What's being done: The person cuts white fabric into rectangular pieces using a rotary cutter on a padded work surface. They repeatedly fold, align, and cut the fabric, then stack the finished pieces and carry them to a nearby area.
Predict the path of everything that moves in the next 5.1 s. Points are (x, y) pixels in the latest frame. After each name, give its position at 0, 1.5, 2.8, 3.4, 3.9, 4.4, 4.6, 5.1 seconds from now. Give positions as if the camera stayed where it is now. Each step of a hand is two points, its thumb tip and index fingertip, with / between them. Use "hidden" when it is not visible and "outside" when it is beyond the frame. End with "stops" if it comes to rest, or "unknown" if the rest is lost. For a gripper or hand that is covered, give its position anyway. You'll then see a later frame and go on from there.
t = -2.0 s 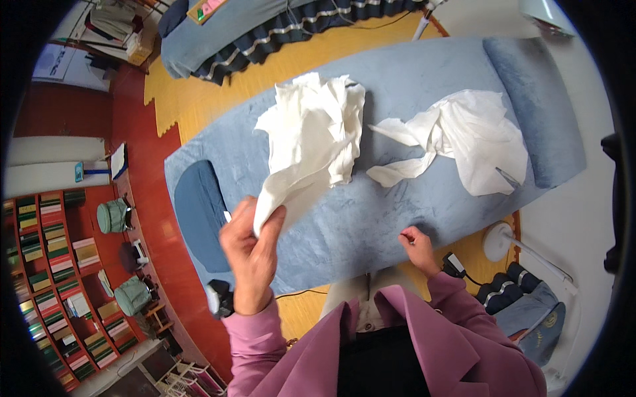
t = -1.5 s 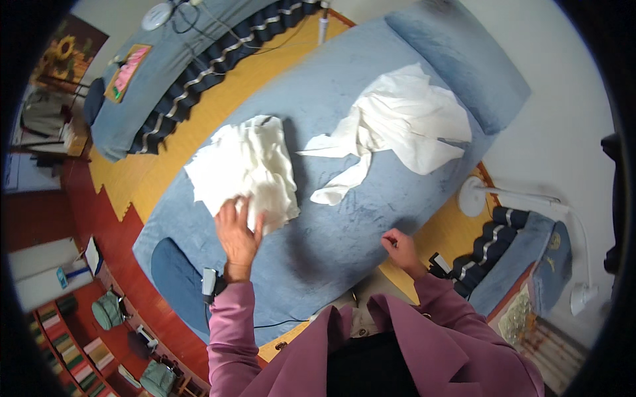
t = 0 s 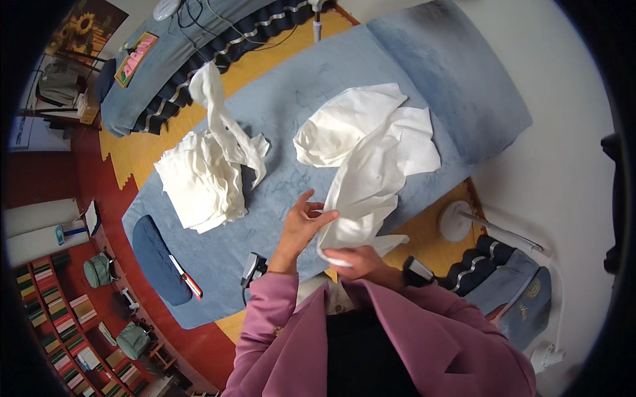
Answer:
white fabric sheet: (363, 179) (250, 240) (268, 269) (282, 231) (331, 226) (324, 233) (313, 279) (266, 324)
left hand: (329, 210)/(316, 193) (209, 319)/(208, 316) (205, 339)/(210, 335) (309, 226)/(304, 203) (247, 254)/(235, 245) (286, 250)/(286, 249) (265, 297)/(270, 290) (125, 329)/(131, 328)
right hand: (333, 266)/(324, 250) (373, 207)/(361, 205) (298, 291)/(290, 283) (320, 298)/(316, 293) (310, 285)/(311, 277) (321, 302)/(321, 292) (379, 324)/(384, 305) (454, 361)/(446, 330)

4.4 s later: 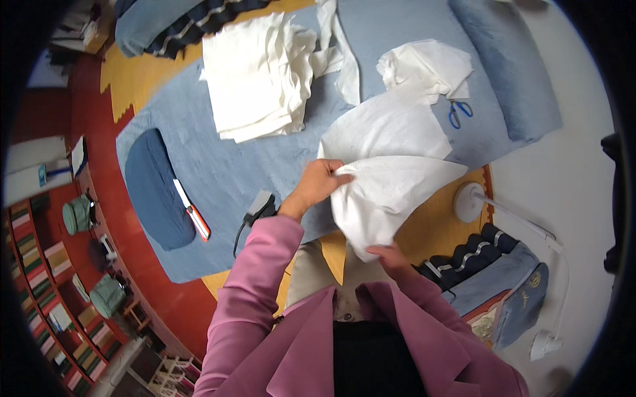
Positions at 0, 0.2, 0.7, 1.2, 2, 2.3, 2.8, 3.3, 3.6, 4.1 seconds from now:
white fabric sheet: (390, 169) (411, 204) (456, 216) (385, 170) (501, 123) (494, 213) (334, 175) (299, 191) (296, 196) (308, 191)
left hand: (350, 179)/(346, 180) (364, 220)/(369, 211) (164, 140)/(188, 205) unknown
right hand: (368, 253)/(366, 241) (454, 272)/(460, 250) (579, 265)/(573, 237) (514, 162)/(539, 152) (614, 185)/(613, 162) (541, 304)/(550, 276) (325, 270)/(322, 261) (272, 274)/(275, 273) (366, 200)/(375, 191) (380, 172)/(388, 171)

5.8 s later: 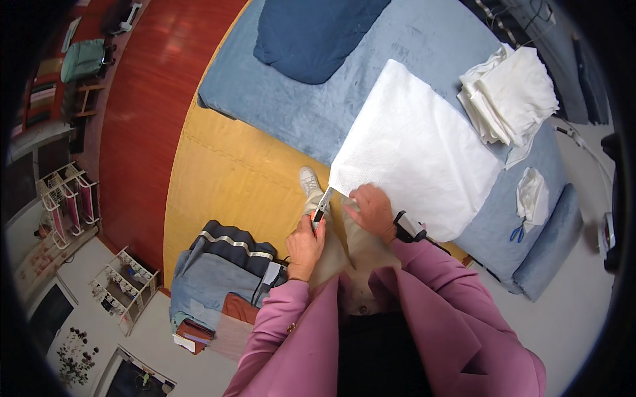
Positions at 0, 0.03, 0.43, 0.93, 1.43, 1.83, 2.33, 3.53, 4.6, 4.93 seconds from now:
white fabric sheet: (415, 154) (415, 153) (416, 151) (418, 153) (419, 156) (423, 157) (426, 157) (427, 156) (433, 162) (433, 161)
orange-handled knife: (321, 209) (321, 210) (329, 215) (333, 212) (336, 211) (331, 211) (335, 208) (347, 206) (363, 195) (362, 210)
left hand: (324, 220)/(311, 223) (322, 221)/(310, 224) (329, 228)/(315, 230) (334, 221)/(320, 223) (338, 213)/(323, 215) (329, 216)/(315, 214) (334, 215)/(321, 212) (346, 210)/(330, 214) (358, 200)/(343, 199) (355, 214)/(339, 211)
right hand: (347, 208)/(352, 196) (344, 213)/(349, 200) (354, 184)/(349, 185) (362, 184)/(348, 183) (349, 185)/(338, 190) (355, 188)/(351, 194) (360, 189)/(352, 198) (367, 188)/(362, 183) (383, 180)/(371, 174) (393, 177)/(386, 171)

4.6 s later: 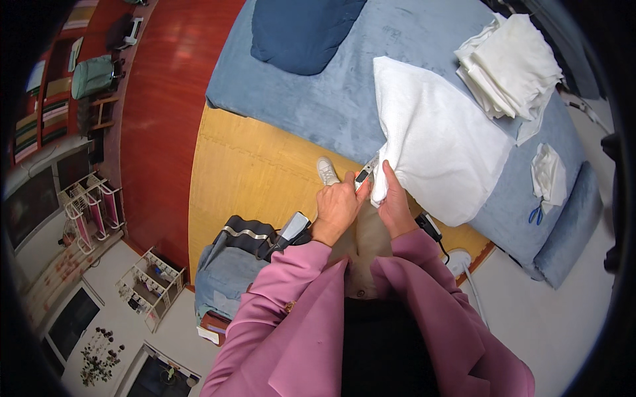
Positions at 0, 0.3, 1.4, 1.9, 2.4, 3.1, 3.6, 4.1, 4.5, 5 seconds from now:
white fabric sheet: (437, 141) (438, 140) (438, 145) (436, 143) (427, 145) (431, 146) (422, 151) (422, 152) (428, 153) (431, 154)
orange-handled knife: (363, 176) (359, 190) (360, 180) (342, 169) (353, 170) (342, 168) (349, 164) (353, 172) (336, 165) (352, 175)
left hand: (365, 184)/(351, 184) (362, 197)/(347, 196) (368, 184)/(353, 184) (347, 180)/(332, 180) (358, 175)/(345, 166) (348, 177)/(331, 177) (356, 166)/(342, 167) (358, 176)/(343, 177) (340, 176)/(325, 175) (357, 183)/(342, 185)
right hand: (389, 162)/(378, 158) (399, 159)/(394, 154) (387, 160)/(377, 159) (399, 161)/(395, 158) (373, 184)/(370, 171) (394, 148)/(393, 146) (380, 167)/(383, 156) (374, 137)/(366, 137) (390, 143)/(383, 140) (396, 147)/(388, 139)

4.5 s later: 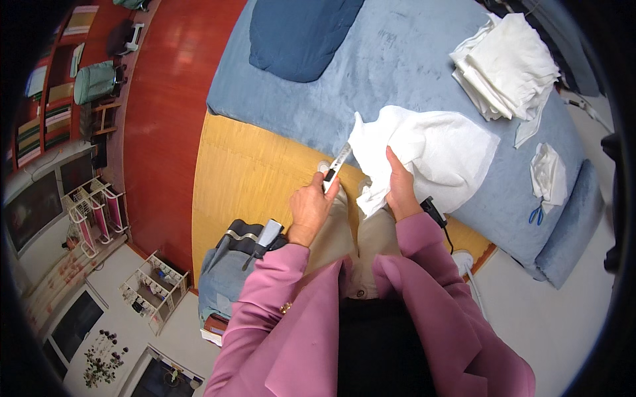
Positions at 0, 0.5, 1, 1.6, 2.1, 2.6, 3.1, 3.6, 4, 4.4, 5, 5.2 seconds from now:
white fabric sheet: (425, 157) (428, 158) (423, 161) (433, 160) (438, 161) (460, 170) (498, 140) (414, 120) (419, 158) (426, 144) (428, 148) (443, 155)
orange-handled knife: (334, 170) (350, 180) (347, 166) (335, 158) (353, 154) (345, 78) stops
left hand: (337, 180)/(324, 180) (355, 188)/(340, 190) (354, 169)/(339, 166) (338, 168)/(322, 170) (346, 166)/(330, 161) (356, 81)/(330, 69) (413, 79)/(398, 39) (378, 201)/(378, 196) (395, 223)/(393, 224) (397, 202)/(386, 197) (397, 181)/(392, 187) (420, 206)/(413, 210)
right hand: (387, 147)/(381, 144) (393, 152)/(385, 143) (401, 162)/(396, 152) (418, 178)/(420, 165) (420, 171)/(420, 159) (471, 189)/(467, 170) (541, 183)/(530, 139) (475, 179)/(475, 166) (488, 193)/(488, 191) (490, 199)/(492, 196) (493, 205)/(498, 201) (492, 194)/(498, 184)

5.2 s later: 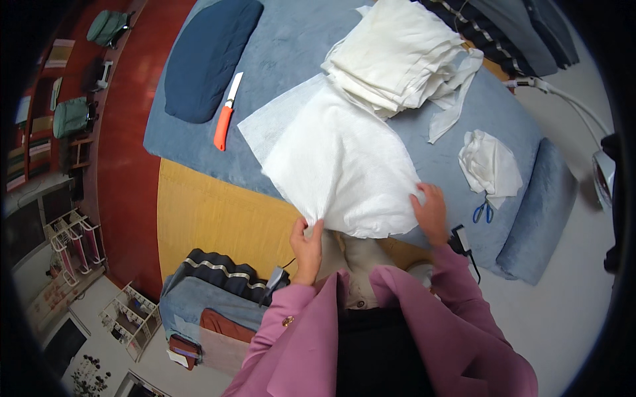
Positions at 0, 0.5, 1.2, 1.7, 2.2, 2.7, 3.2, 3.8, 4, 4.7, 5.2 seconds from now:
white fabric sheet: (343, 167) (337, 195) (319, 200) (310, 200) (325, 173) (328, 186) (369, 180) (392, 184) (417, 86) (410, 45) (410, 45)
thin white fabric piece: (276, 117) (294, 119) (316, 130) (316, 130) (316, 130) (316, 130) (316, 130) (316, 130) (316, 130) (332, 157) (345, 191)
left hand: (320, 221)/(314, 226) (310, 264)/(305, 265) (282, 249)/(278, 253) (201, 231)/(207, 233) (276, 234)/(271, 234) (293, 240)/(289, 228) (387, 207)/(371, 183) (384, 210)/(397, 176) (383, 103)/(376, 74) (292, 199)/(290, 198) (246, 215)/(237, 198)
right hand: (413, 198)/(419, 187) (389, 174)/(393, 158) (352, 181)/(364, 167) (390, 141)/(391, 136) (395, 185)/(398, 175) (383, 197)/(385, 185) (400, 177)/(393, 176) (410, 174)/(388, 166) (446, 106)/(443, 85) (384, 150)/(390, 152) (438, 132)/(430, 132)

